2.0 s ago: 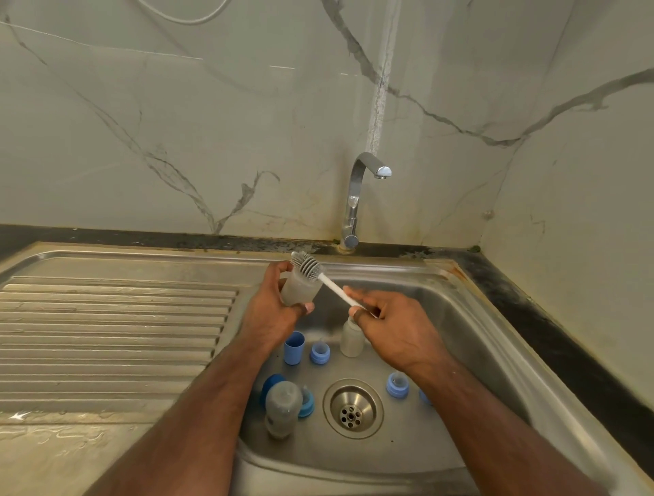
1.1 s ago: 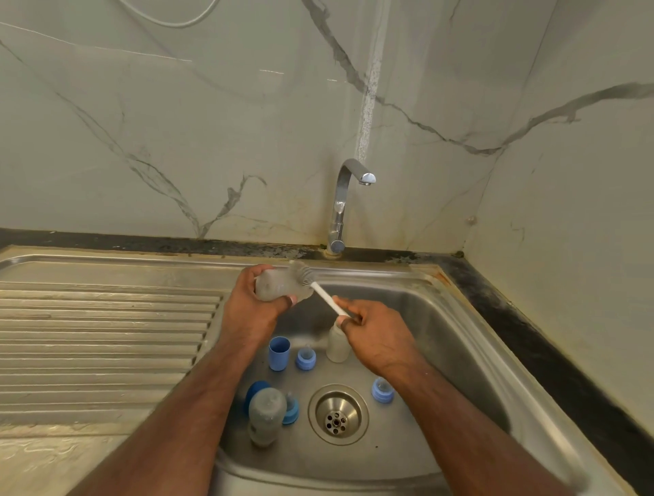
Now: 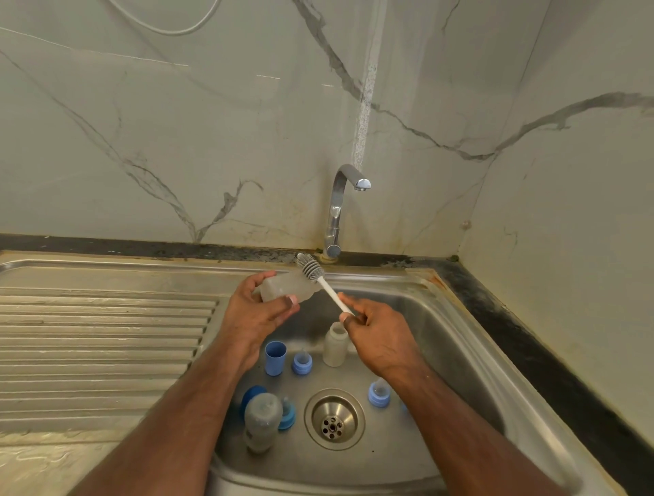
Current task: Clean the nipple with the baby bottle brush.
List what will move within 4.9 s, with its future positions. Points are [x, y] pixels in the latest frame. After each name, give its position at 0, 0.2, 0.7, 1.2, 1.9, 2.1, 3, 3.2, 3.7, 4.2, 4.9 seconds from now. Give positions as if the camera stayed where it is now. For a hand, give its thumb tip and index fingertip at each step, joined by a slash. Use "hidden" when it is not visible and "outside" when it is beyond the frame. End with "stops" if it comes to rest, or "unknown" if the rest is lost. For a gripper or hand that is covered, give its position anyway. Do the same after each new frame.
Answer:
white bottle brush with grey bristles: [334, 297] [321, 302] [318, 301] [312, 302] [326, 300] [328, 298] [321, 297] [333, 295] [329, 297] [324, 303] [406, 291]
clear plastic baby bottle: [289, 286] [283, 286] [283, 285] [290, 286] [289, 292] [294, 296] [283, 297] [283, 296] [287, 301] [287, 302] [334, 326]
left hand: [298, 300]/[278, 274] [290, 296]/[272, 276] [281, 282]/[271, 275] [290, 294]/[278, 272] [293, 306]/[280, 270] [298, 309]/[279, 273] [296, 309]/[283, 276] [293, 306]/[277, 271] [298, 308]/[281, 275] [299, 310]/[283, 277] [339, 331]/[331, 295]
right hand: [342, 310]/[340, 287] [332, 314]/[328, 291] [332, 315]/[327, 291] [327, 318]/[321, 293] [339, 313]/[334, 292] [341, 314]/[336, 291] [334, 313]/[328, 289] [342, 309]/[337, 287] [341, 308]/[336, 285] [337, 314]/[331, 291] [418, 303]/[409, 285]

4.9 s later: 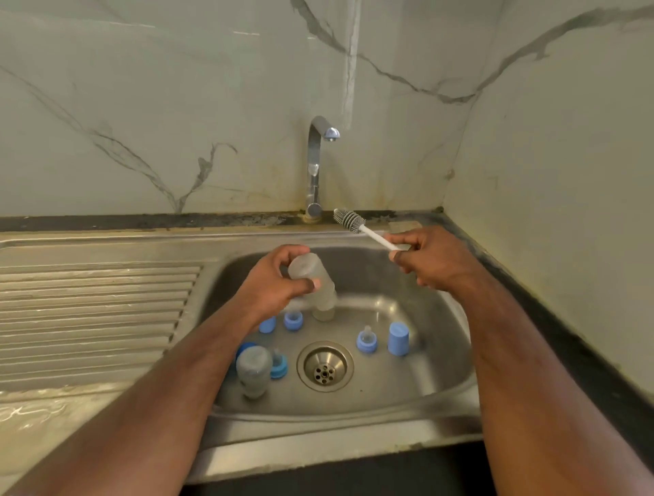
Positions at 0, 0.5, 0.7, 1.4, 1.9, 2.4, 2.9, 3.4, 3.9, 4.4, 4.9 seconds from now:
white bottle brush with grey bristles: [381, 240] [398, 247] [400, 252] [400, 257] [398, 258] [393, 260] [358, 242] [310, 273] [306, 264] [299, 276] [299, 268]
clear plastic baby bottle: [314, 280] [386, 343] [398, 357] [403, 366] [401, 380] stops
light blue bottle cap: [399, 339] [399, 339] [399, 339] [399, 339] [399, 339] [406, 336] [311, 259] [254, 255] [269, 249] [269, 248] [263, 242]
left hand: [318, 284]/[309, 251] [382, 357]/[392, 320] [392, 370]/[402, 337] [402, 385]/[418, 343] [408, 327]/[407, 312] [409, 339]/[410, 322] [310, 239]/[312, 237] [249, 245]/[253, 246] [266, 238]/[260, 235] [262, 241]/[258, 233] [256, 239]/[253, 231]
right hand: [393, 251]/[384, 234] [411, 261]/[399, 244] [414, 265]/[400, 250] [411, 268]/[400, 252] [410, 268]/[400, 256] [406, 268]/[395, 257] [366, 255]/[356, 242] [324, 281]/[311, 261] [323, 279]/[302, 250] [309, 280]/[295, 258] [308, 276]/[295, 250]

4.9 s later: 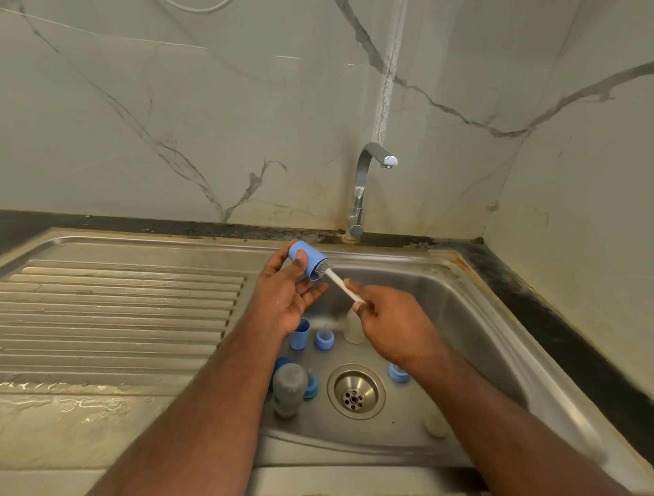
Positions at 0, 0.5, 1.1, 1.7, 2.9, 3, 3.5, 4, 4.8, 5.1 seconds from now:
right hand: [356, 299]/[344, 272] [345, 306]/[335, 283] [352, 303]/[342, 279] [357, 302]/[341, 277] [357, 306]/[344, 282] [355, 307]/[343, 284] [351, 310]/[336, 287] [354, 304]/[344, 280] [356, 298]/[342, 270] [353, 307]/[338, 285]

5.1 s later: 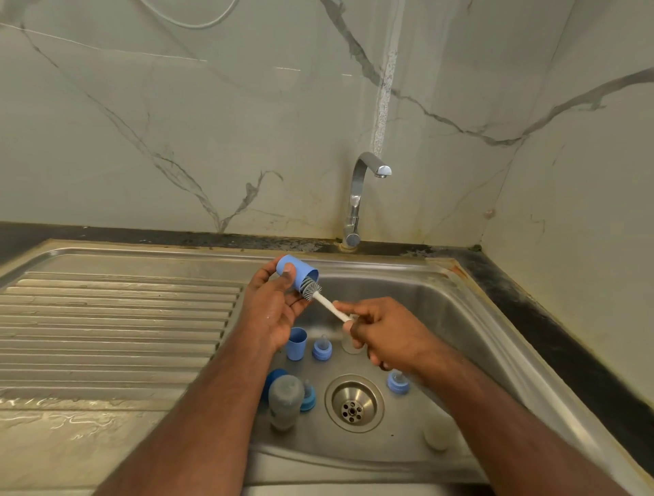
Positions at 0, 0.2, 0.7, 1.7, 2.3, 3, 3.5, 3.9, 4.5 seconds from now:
left hand: [293, 271]/[290, 264] [293, 268]/[293, 264] [279, 270]/[279, 256] [286, 269]/[288, 256] [284, 268]/[284, 256] [296, 270]/[292, 256] [300, 271]/[298, 256] [300, 270]/[298, 254] [302, 272]/[304, 256]
right hand: [348, 317]/[333, 295] [341, 314]/[329, 289] [346, 320]/[331, 297] [341, 319]/[330, 293] [349, 309]/[333, 284] [348, 314]/[335, 284] [338, 327]/[323, 304] [340, 325]/[326, 300] [336, 314]/[328, 289]

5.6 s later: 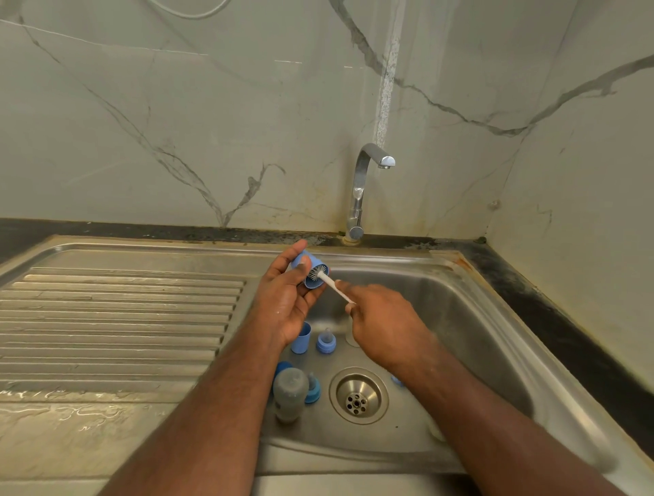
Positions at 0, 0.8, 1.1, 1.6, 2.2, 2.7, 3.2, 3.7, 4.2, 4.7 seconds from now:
white bottle brush with grey bristles: [340, 291] [366, 272] [353, 276] [362, 272] [366, 270] [346, 284] [345, 281] [346, 281] [358, 277] [343, 287]
left hand: [309, 262]/[308, 247] [302, 257]/[309, 255] [302, 258]/[310, 260] [302, 256]/[310, 258] [319, 273]/[309, 252] [293, 253]/[304, 254] [300, 254]/[314, 257] [291, 255]/[311, 256] [295, 256]/[311, 259] [297, 261]/[311, 261]
right hand: [349, 302]/[335, 270] [374, 285]/[365, 259] [363, 287]/[355, 261] [370, 282]/[364, 257] [374, 281]/[371, 256] [359, 296]/[349, 271] [358, 292]/[349, 270] [361, 294]/[351, 270] [367, 288]/[361, 264] [355, 299]/[344, 277]

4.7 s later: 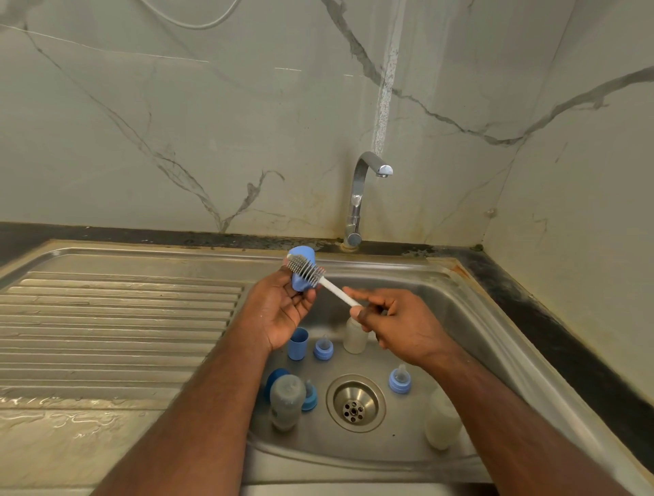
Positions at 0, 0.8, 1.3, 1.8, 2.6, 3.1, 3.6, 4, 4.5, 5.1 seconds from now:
white bottle brush with grey bristles: [340, 294] [347, 286] [353, 282] [343, 286] [355, 276] [350, 283] [361, 286] [351, 287] [341, 289] [346, 287]
light blue bottle cap: [301, 267] [303, 267] [306, 266] [306, 272] [309, 266] [313, 272] stops
left hand: [295, 268]/[309, 267] [290, 265]/[308, 265] [294, 266]/[308, 263] [301, 264]/[308, 261] [303, 267]/[304, 252] [315, 280]/[308, 262] stops
right hand: [352, 306]/[342, 284] [361, 300]/[352, 279] [362, 296]/[355, 275] [358, 301]/[349, 279] [362, 292]/[356, 273] [358, 297]/[352, 269] [366, 293]/[361, 269] [361, 297]/[355, 272] [354, 300]/[344, 276] [361, 294]/[351, 274]

